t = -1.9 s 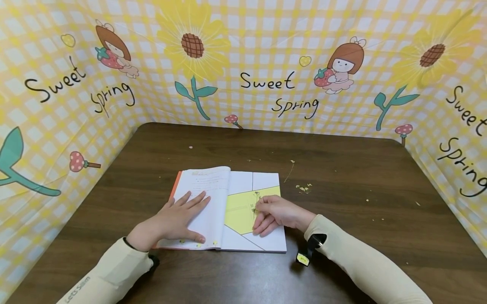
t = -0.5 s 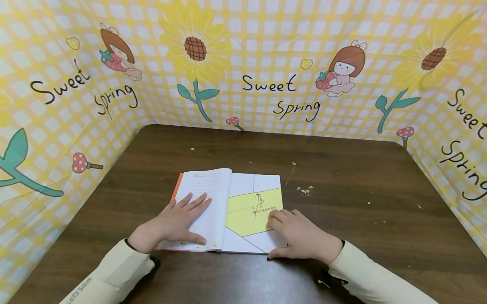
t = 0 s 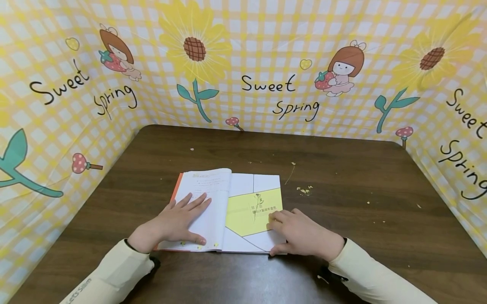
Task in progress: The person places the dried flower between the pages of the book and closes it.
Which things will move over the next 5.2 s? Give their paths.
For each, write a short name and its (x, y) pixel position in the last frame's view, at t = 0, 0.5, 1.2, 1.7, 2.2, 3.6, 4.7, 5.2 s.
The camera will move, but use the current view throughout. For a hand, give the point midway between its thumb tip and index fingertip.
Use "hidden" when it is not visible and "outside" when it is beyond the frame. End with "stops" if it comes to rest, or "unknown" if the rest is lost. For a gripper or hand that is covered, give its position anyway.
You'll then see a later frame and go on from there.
left hand: (203, 219) (203, 219) (203, 219) (201, 197) (219, 213) unknown
right hand: (261, 240) (267, 240) (255, 234) (222, 257) (210, 278) (296, 209) (299, 190) (300, 191)

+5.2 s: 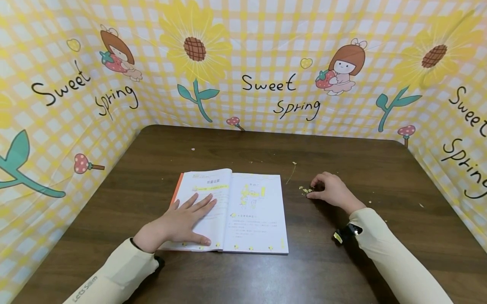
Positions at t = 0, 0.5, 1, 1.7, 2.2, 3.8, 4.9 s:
branched dried flower cluster: (306, 190) (306, 191) (307, 191) (295, 197) (280, 203) (271, 207) (271, 207)
right hand: (301, 191) (301, 191) (300, 190) (288, 196) (272, 203) (271, 206) (266, 235)

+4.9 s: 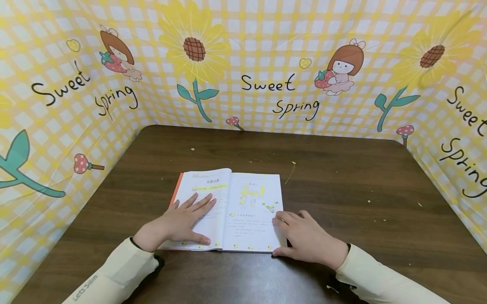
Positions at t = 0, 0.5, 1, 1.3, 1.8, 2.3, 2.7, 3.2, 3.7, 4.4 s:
right hand: (265, 235) (267, 238) (267, 239) (260, 234) (216, 263) (215, 278) (225, 268) (262, 209) (280, 184) (282, 180)

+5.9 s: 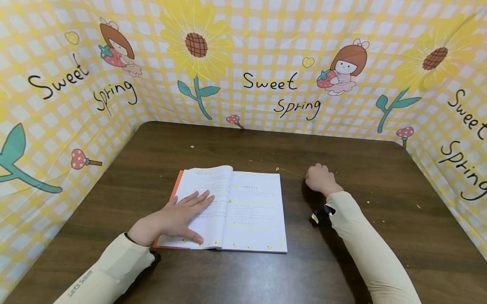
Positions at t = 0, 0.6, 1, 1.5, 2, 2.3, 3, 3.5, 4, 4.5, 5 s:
long-stemmed dried flower: (291, 172) (291, 171) (291, 171) (294, 164) (297, 160) (298, 162) (281, 175) (271, 186) (259, 195) (255, 201) (256, 202)
right hand: (297, 178) (295, 178) (295, 177) (298, 174) (298, 173) (296, 175) (281, 190) (274, 199) (264, 207) (262, 211) (261, 210)

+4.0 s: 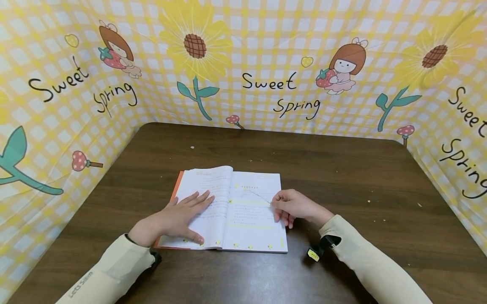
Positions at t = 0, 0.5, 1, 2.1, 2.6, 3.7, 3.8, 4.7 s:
orange-covered book: (225, 210) (225, 210) (225, 210) (226, 210) (226, 209) (229, 205) (230, 203) (253, 206)
right hand: (264, 207) (262, 211) (261, 210) (283, 203) (282, 206) (278, 215) (277, 216) (281, 205)

